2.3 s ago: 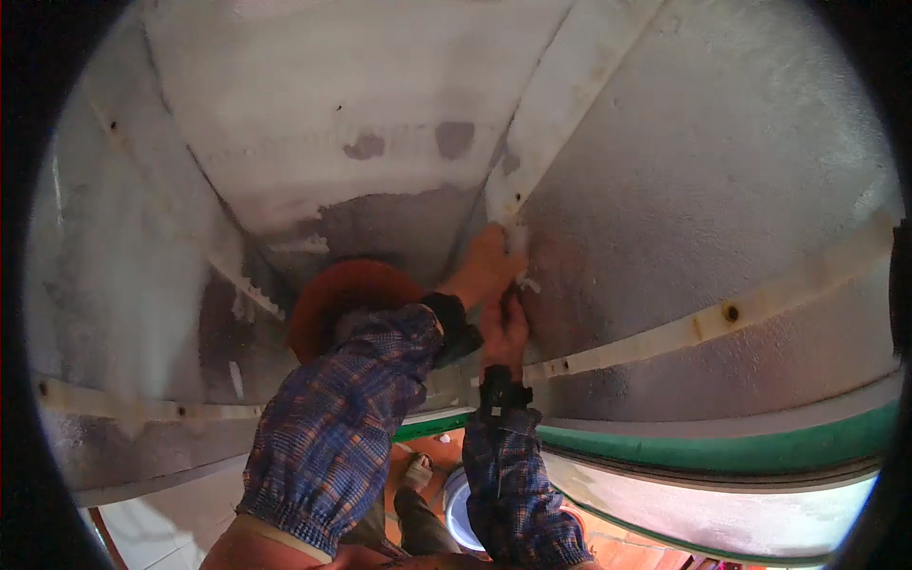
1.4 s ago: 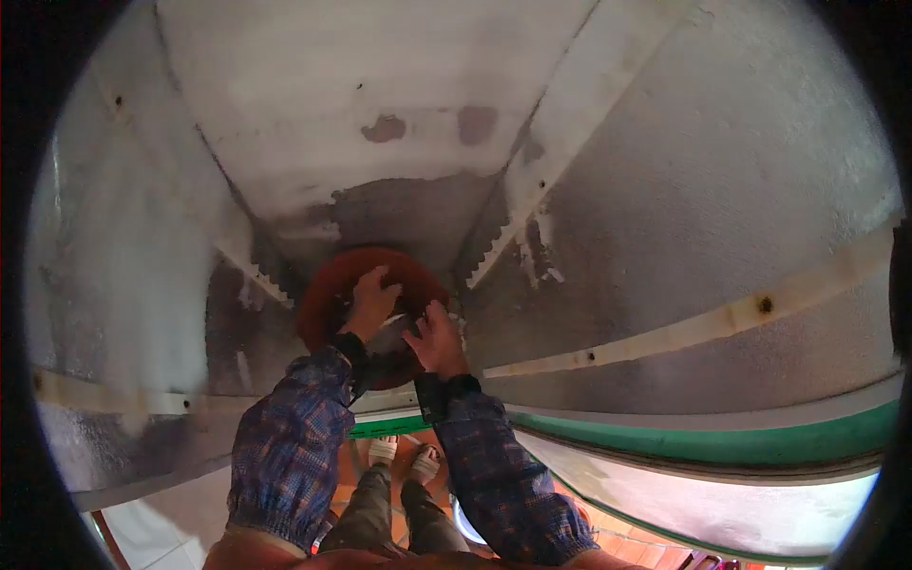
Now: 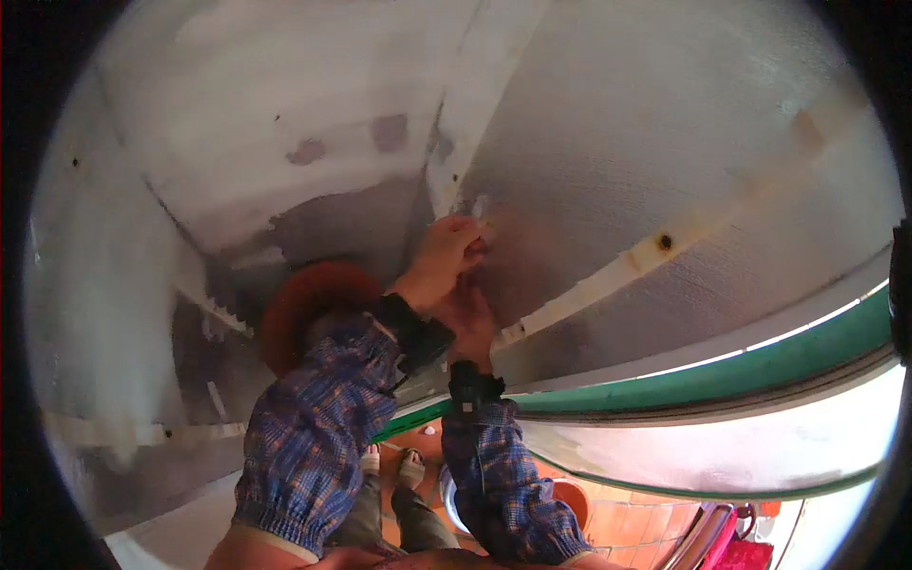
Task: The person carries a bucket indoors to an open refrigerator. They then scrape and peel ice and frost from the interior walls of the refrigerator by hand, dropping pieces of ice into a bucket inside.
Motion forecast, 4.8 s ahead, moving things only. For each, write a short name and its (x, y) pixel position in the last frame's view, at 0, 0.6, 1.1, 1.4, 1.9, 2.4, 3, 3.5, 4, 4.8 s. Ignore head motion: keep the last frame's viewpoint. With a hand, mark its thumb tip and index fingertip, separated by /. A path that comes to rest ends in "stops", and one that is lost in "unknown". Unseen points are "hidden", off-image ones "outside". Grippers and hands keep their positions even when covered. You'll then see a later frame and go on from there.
left hand: (480, 220)/(477, 225) (455, 297)/(452, 305) (461, 48)/(482, 25) (504, 8)/outside (548, 7)/(531, 1) (537, 16)/outside (538, 10)/outside (516, 24)/outside (506, 31)/(548, 10) (500, 5)/outside
right hand: (476, 284)/(464, 268) (449, 315)/(437, 303) (369, 353)/(368, 336) (420, 388)/(408, 383) (418, 392)/(404, 383) (414, 385)/(403, 375) (394, 388)/(388, 381) (418, 393)/(410, 386) (407, 320)/(397, 308) (458, 125)/(449, 132)

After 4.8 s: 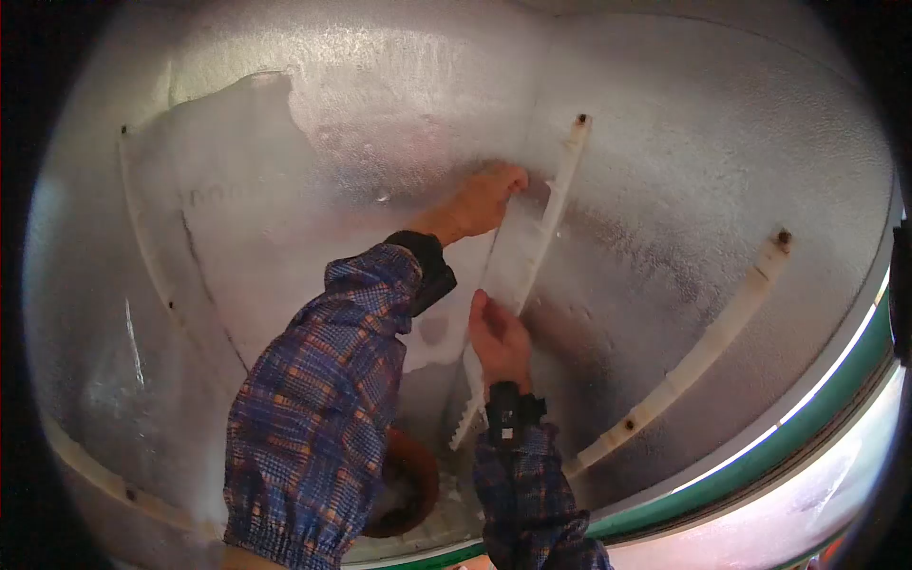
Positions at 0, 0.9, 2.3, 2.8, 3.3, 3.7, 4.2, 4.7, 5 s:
white ice flake: (533, 191) (533, 191) (500, 251) (380, 457) hidden hidden hidden hidden hidden
left hand: (499, 199)/(521, 183) (484, 216)/(502, 212) (489, 243)/(496, 240) (391, 438)/(389, 432) (503, 240)/(519, 229) (504, 242)/(520, 237) (485, 260)/(501, 258) (505, 247)/(523, 241) (514, 241)/(525, 240)
right hand: (483, 296)/(476, 300) (500, 307)/(491, 292) (511, 304)/(495, 289) (427, 446)/(417, 444) (491, 353)/(482, 346) (473, 325)/(475, 325) (474, 322)/(475, 326) (488, 320)/(477, 312) (485, 300)/(477, 296)

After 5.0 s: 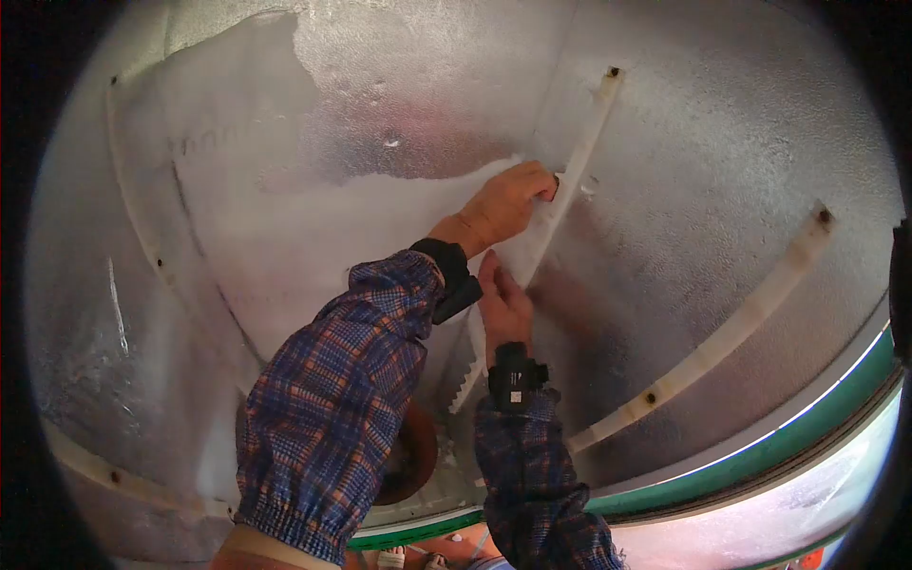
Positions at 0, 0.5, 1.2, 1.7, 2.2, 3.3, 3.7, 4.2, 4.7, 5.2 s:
left hand: (531, 192)/(544, 191) (525, 199)/(542, 197) (516, 208)/(539, 199) (511, 203)/(531, 194) (504, 226)/(538, 204) (493, 261)/(507, 257) (525, 215)/(547, 198) (495, 207)/(512, 191) (475, 200)/(478, 178) (463, 204)/(464, 181)
right hand: (497, 254)/(486, 251) (494, 275)/(490, 258) (493, 273)/(489, 262) (497, 267)/(491, 263) (509, 256)/(495, 247) (501, 287)/(492, 281) (509, 283)/(494, 276) (413, 386)/(414, 361) (480, 240)/(471, 233) (459, 251)/(454, 242)

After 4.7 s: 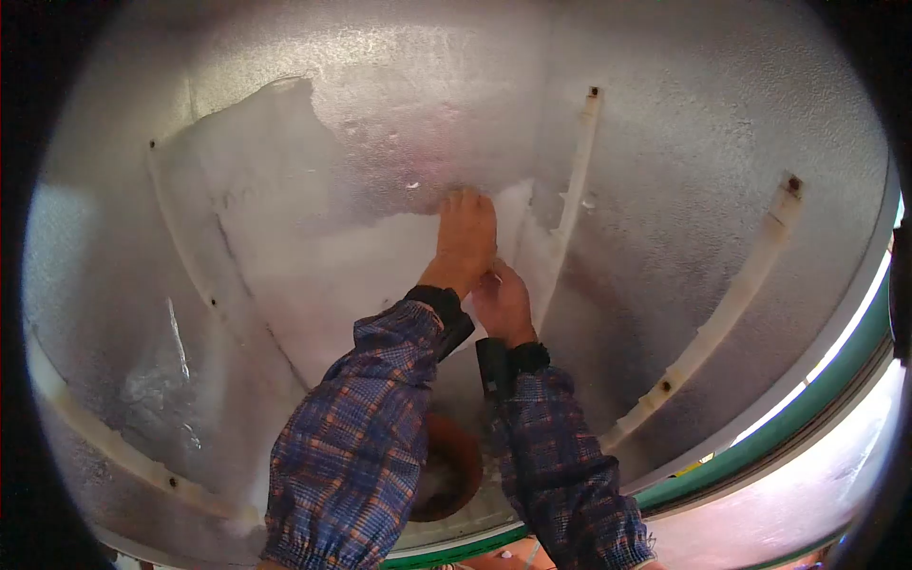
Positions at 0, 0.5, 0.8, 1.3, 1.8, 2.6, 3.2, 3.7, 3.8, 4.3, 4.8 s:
left hand: (483, 223)/(483, 204) (474, 228)/(472, 208) (478, 230)/(471, 220) (419, 326)/(411, 329) (349, 441)/(344, 437) (229, 218)/(247, 208) (224, 189)/(253, 176) (228, 183)/(244, 176) stops
right hand: (494, 257)/(485, 252) (477, 268)/(472, 262) (483, 258)/(474, 249) (427, 392)/(423, 374) (260, 138)/(248, 122) (221, 101)/(223, 95) (234, 94)/(236, 89) (237, 94)/(236, 87) (243, 91)/(240, 86) (235, 97)/(232, 89) (255, 86)/(247, 77)

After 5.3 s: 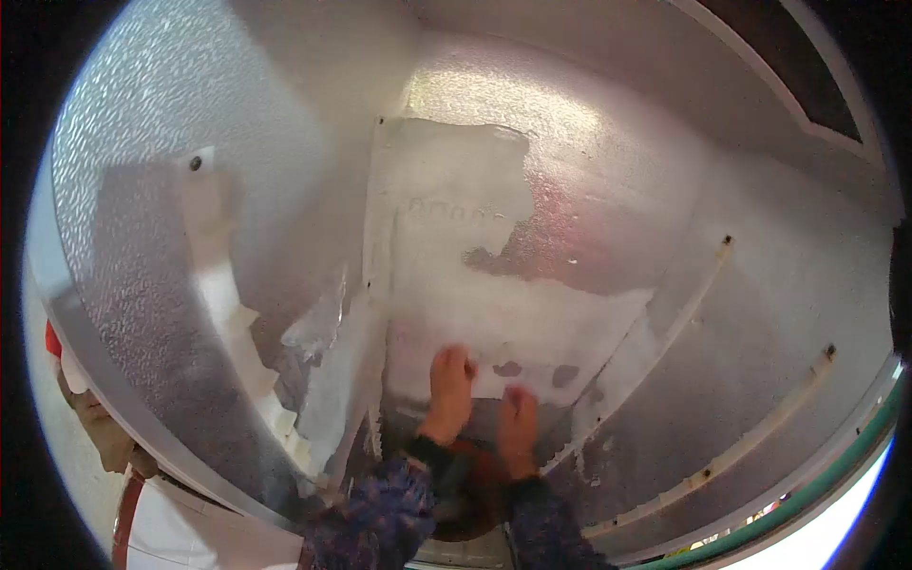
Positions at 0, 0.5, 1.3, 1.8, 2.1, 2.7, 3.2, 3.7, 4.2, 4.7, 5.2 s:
left hand: (468, 352)/(468, 364) (521, 251)/(521, 238) (517, 241)/(513, 215) (516, 242)/(515, 217) (510, 236)/(511, 216) (538, 213)/(558, 210) (533, 202)/(549, 205) (530, 314)/(539, 311) (453, 418)/(445, 413) (392, 480)/(385, 460) (385, 435)/(374, 418)
right hand: (509, 389)/(511, 387) (484, 466)/(483, 462) (501, 469)/(497, 464) (518, 499)/(515, 494) (516, 500)/(513, 493) (465, 441)/(460, 436) (479, 463)/(473, 459) (466, 472)/(462, 469) (463, 456)/(459, 450) (357, 293)/(368, 273) (358, 319)/(363, 301)

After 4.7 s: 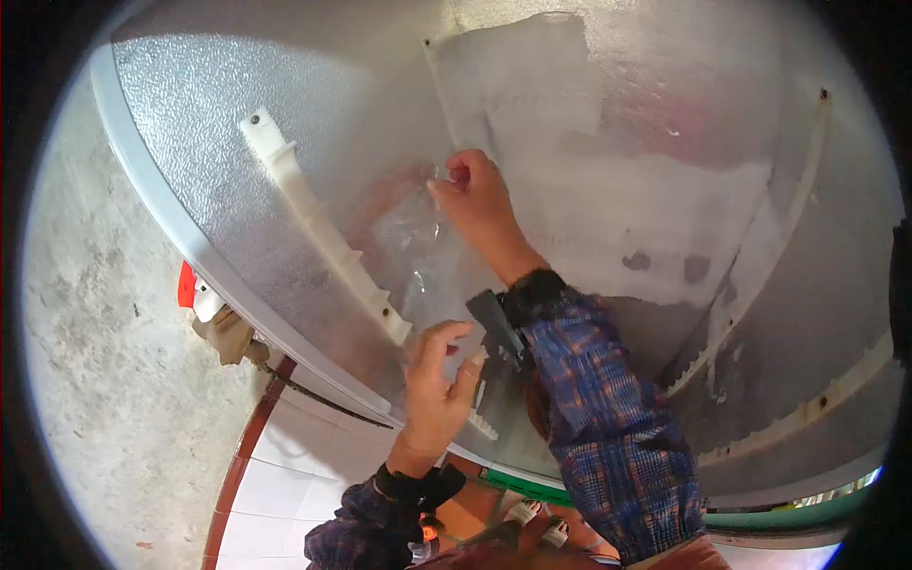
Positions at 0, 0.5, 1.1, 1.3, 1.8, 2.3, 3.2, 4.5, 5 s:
left hand: (477, 352)/(469, 329) (485, 315)/(480, 302) (496, 355)/(505, 355) (535, 346)/(525, 319) (447, 356)/(472, 342) (446, 342)/(454, 319) (445, 341)/(456, 319) (446, 340)/(459, 323) (455, 345)/(474, 326)
right hand: (443, 184)/(450, 165) (456, 210)/(459, 194) (525, 283)/(528, 285) (458, 271)/(459, 259) (420, 277)/(404, 268) (417, 299)/(399, 288) (427, 303)/(413, 292) (413, 266)/(420, 256) (402, 261)/(415, 252)

